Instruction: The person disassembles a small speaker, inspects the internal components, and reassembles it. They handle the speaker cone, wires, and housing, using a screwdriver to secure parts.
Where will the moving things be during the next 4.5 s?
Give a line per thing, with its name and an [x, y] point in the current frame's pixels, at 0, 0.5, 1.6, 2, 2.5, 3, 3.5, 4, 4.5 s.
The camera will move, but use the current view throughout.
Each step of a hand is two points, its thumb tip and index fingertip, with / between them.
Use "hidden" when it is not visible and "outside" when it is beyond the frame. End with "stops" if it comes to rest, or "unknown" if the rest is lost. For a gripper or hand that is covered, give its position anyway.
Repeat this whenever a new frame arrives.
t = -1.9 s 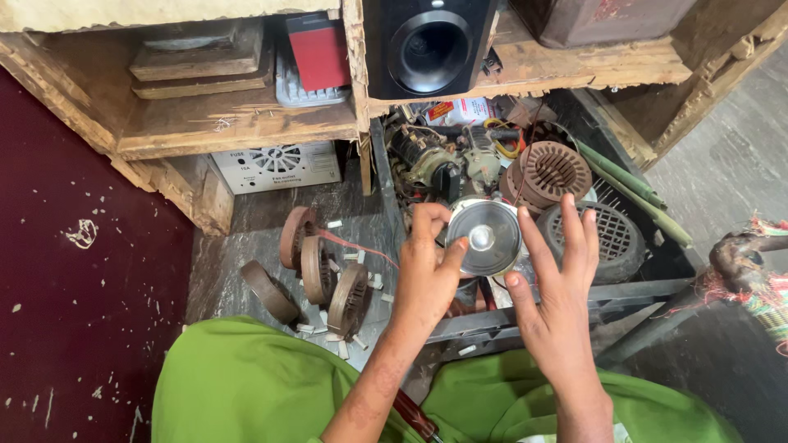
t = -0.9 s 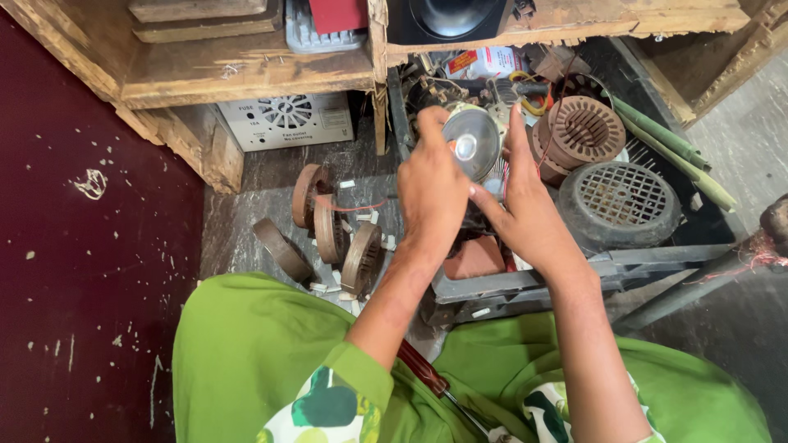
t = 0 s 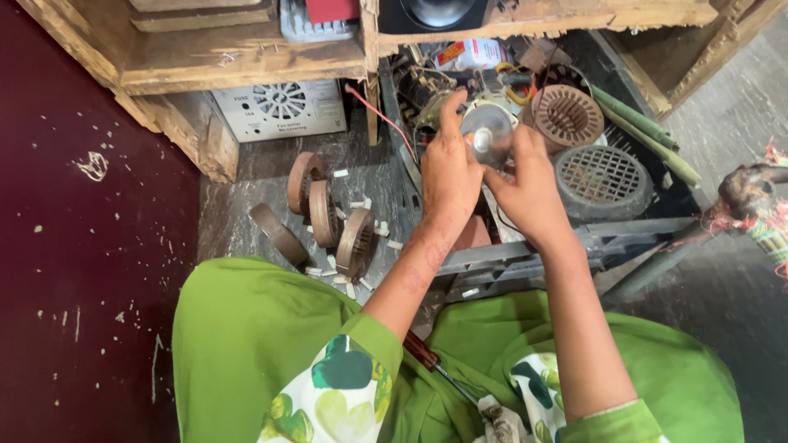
small round speaker with red and black wires: [484, 138] [485, 127] [501, 138] [499, 142] [499, 143] [498, 141] [539, 117] [516, 123] [504, 121]
left hand: [467, 145]/[457, 91] [460, 132]/[452, 83] [484, 125]/[469, 84] [482, 128]/[474, 84] [482, 128]/[477, 84] [480, 127]/[483, 82] [492, 107]/[486, 78] [488, 114]/[499, 91] [465, 112]/[476, 84]
right hand: [489, 172]/[502, 143] [492, 152]/[501, 130] [519, 144]/[528, 111] [517, 147]/[529, 122] [515, 150]/[529, 123] [515, 150]/[530, 123] [556, 134]/[584, 135] [524, 156]/[542, 127] [537, 143]/[558, 111]

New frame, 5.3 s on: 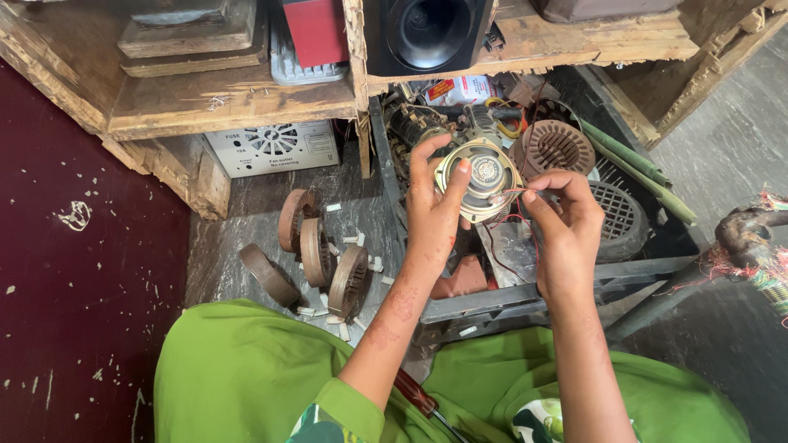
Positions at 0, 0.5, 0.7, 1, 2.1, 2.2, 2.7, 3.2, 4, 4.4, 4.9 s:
small round speaker with red and black wires: [479, 181] [480, 183] [479, 184] [480, 186] [482, 189] [481, 189] [474, 182] [461, 173] [468, 185] [470, 186] [482, 190]
left hand: [465, 163]/[447, 138] [468, 164]/[443, 137] [469, 165]/[444, 138] [476, 168]/[450, 138] [478, 169]/[455, 144] [477, 168]/[454, 142] [467, 166]/[445, 144] [458, 154]/[432, 135] [466, 159]/[436, 138] [466, 159]/[437, 138] [477, 162]/[479, 148]
right hand: [526, 195]/[538, 185] [526, 190]/[546, 181] [534, 181]/[533, 187] [525, 186]/[531, 181] [553, 189]/[567, 172] [553, 190]/[568, 175] [558, 194]/[567, 187] [529, 193]/[540, 179] [550, 170]/[516, 181] [555, 169]/[522, 176] [546, 177]/[533, 169]

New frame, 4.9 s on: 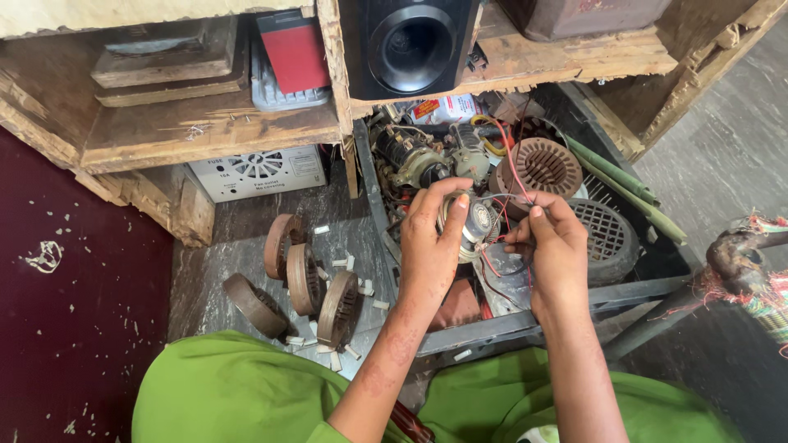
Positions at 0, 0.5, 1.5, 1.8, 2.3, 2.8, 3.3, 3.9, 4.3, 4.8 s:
small round speaker with red and black wires: [470, 224] [473, 229] [475, 232] [476, 234] [475, 235] [466, 223] [462, 219] [468, 216] [482, 226] [489, 225]
left hand: [463, 198]/[465, 183] [468, 204]/[473, 199] [471, 208]/[467, 213] [475, 208]/[469, 213] [473, 208]/[468, 213] [455, 200]/[458, 196] [458, 194]/[445, 183] [466, 197]/[456, 179] [490, 210]/[481, 179] [494, 210]/[487, 179]
right hand: [534, 208]/[522, 199] [543, 206]/[530, 198] [538, 207]/[542, 188] [518, 212]/[525, 184] [525, 212]/[520, 209] [537, 207]/[588, 182] [487, 230]/[482, 212] [487, 226]/[483, 214] [498, 218]/[489, 204] [500, 221]/[494, 203]

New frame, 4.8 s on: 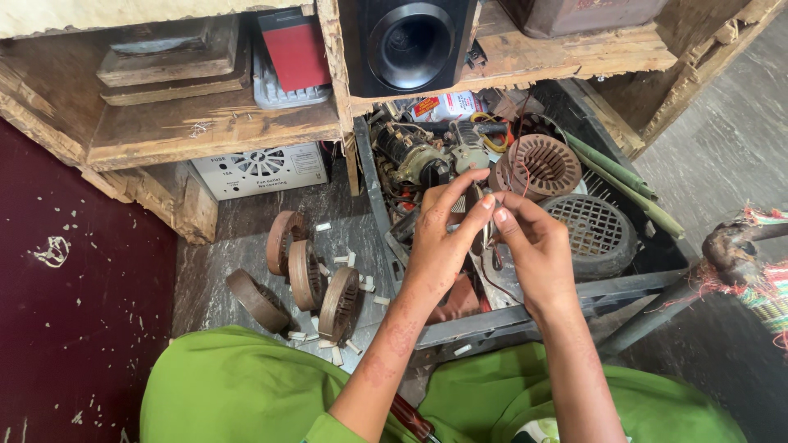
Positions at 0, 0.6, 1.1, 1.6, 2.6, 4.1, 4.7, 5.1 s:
small round speaker with red and black wires: [485, 218] [481, 225] [480, 222] [479, 229] [486, 262] [474, 264] [520, 233] [525, 224]
left hand: [489, 202]/[483, 172] [469, 194]/[472, 182] [488, 211]/[466, 192] [489, 219]/[469, 211] [473, 216]/[490, 226] [434, 202]/[491, 229] [453, 218]/[480, 187] [458, 307]/[453, 259]
right hand: [496, 214]/[490, 197] [503, 199]/[492, 217] [497, 201]/[492, 227] [490, 221]/[496, 261] [494, 236]/[505, 270] [480, 246]/[503, 272] [555, 207]/[526, 248] [557, 205]/[530, 239]

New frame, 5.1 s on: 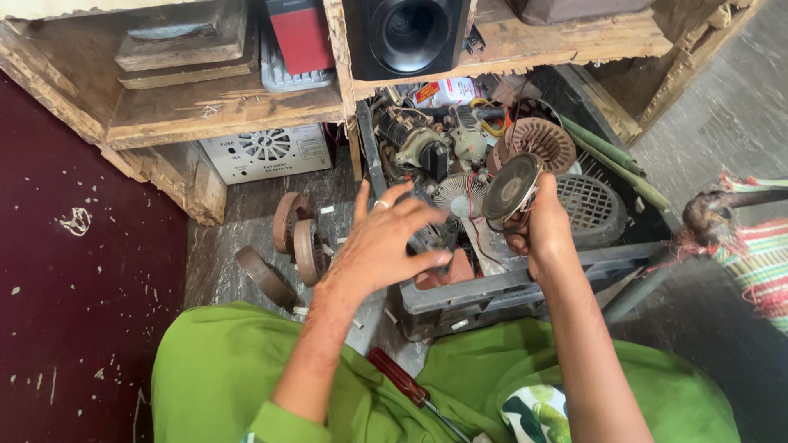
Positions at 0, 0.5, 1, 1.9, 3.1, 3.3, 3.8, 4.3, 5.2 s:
small round speaker with red and black wires: [512, 188] [529, 177] [563, 170] [497, 220] [477, 206] [456, 196] [443, 204] [519, 175] [498, 184]
gray plastic disc tray: [425, 230] [438, 215] [492, 188] [459, 254] [469, 215] [446, 201] [429, 200] [439, 201] [391, 174]
left hand: [448, 260]/[444, 218] [443, 249]/[419, 213] [398, 133]/[421, 147] [420, 148]/[464, 168] [435, 132]/[482, 147] [426, 136]/[457, 139] [412, 137]/[446, 129] [461, 159]/[430, 129] [492, 207]/[487, 142]
right hand: [542, 170]/[516, 202] [567, 164]/[529, 181] [609, 171]/[564, 169] [515, 198]/[512, 232] [491, 186]/[505, 196] [474, 206]/[477, 175] [456, 229]/[457, 187] [540, 191]/[530, 170] [522, 199]/[514, 174]

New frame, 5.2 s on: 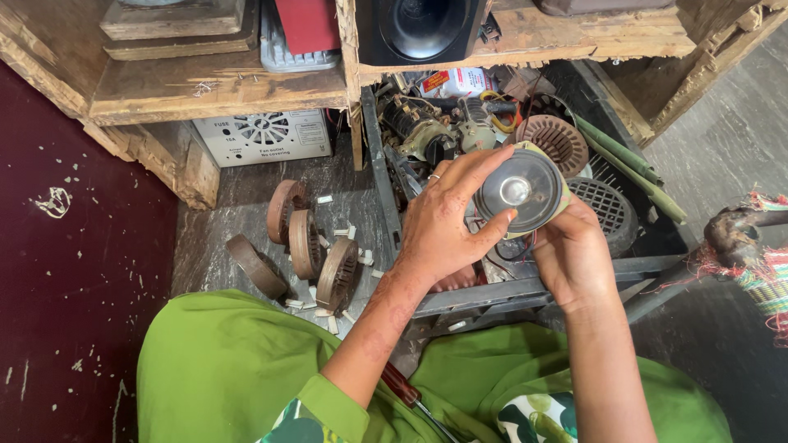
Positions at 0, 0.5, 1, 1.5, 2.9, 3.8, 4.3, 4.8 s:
small round speaker with red and black wires: [517, 191] [521, 196] [525, 201] [513, 202] [514, 204] [497, 197] [488, 187] [488, 189]
left hand: [510, 218]/[511, 146] [499, 212]/[509, 151] [510, 234]/[518, 153] [496, 209]/[504, 157] [506, 235]/[507, 154] [475, 201]/[481, 151] [467, 196]/[471, 146] [469, 198]/[473, 150]
right hand: [540, 208]/[533, 180] [545, 205]/[538, 186] [550, 208]/[538, 178] [539, 206]/[526, 183] [543, 207]/[529, 183] [524, 203]/[515, 176] [502, 203]/[501, 178] [497, 212]/[493, 182]

